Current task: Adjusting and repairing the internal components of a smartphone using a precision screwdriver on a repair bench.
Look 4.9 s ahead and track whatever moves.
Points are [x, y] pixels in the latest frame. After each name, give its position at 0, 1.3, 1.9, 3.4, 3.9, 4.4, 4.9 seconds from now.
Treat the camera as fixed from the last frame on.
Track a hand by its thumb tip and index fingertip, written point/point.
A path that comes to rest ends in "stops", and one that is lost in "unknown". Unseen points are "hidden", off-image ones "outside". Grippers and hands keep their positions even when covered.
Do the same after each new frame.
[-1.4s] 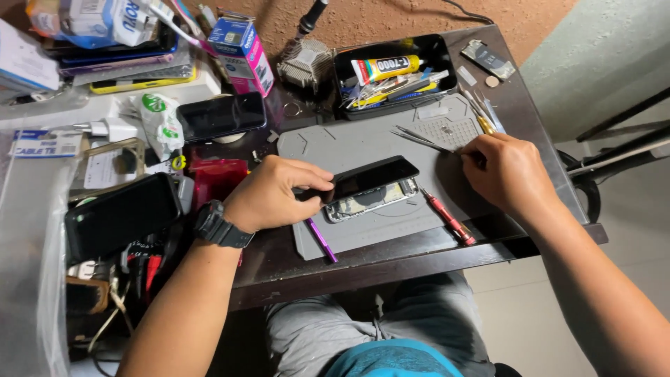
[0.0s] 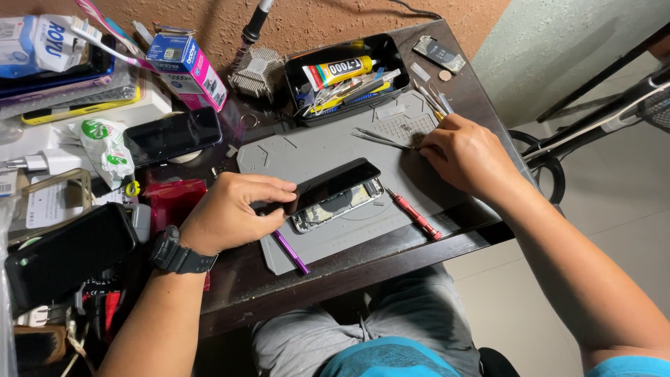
right hand: [428, 154]/[426, 144] [424, 85]/[414, 84] [426, 111]/[408, 103] [444, 102]/[428, 93] [434, 141]/[431, 131] [432, 150]/[440, 156] [424, 137]/[417, 134]

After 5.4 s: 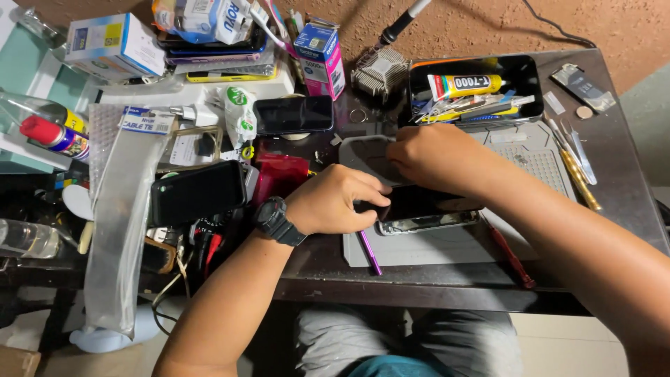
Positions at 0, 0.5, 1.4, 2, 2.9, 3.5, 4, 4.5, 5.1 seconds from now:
right hand: [399, 163]/[401, 161] [392, 160]/[397, 163] [467, 181]/[412, 168] [439, 176]/[393, 165] [439, 177]/[393, 166] [438, 179]/[393, 166] [419, 162]/[380, 143] [377, 136]/[358, 150] [372, 132]/[357, 147]

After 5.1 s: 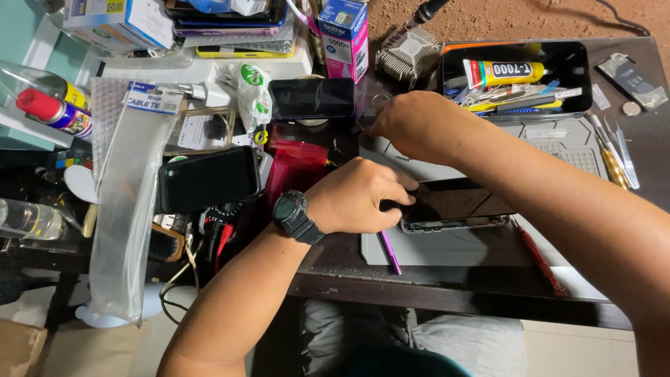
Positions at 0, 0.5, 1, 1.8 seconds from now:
left hand: [397, 210]/[411, 206] [398, 210]/[415, 203] [400, 210]/[413, 206] [396, 205]/[420, 194]
right hand: [395, 122]/[377, 137] [413, 114]/[379, 127] [531, 167]/[462, 151] [566, 199]/[551, 187]

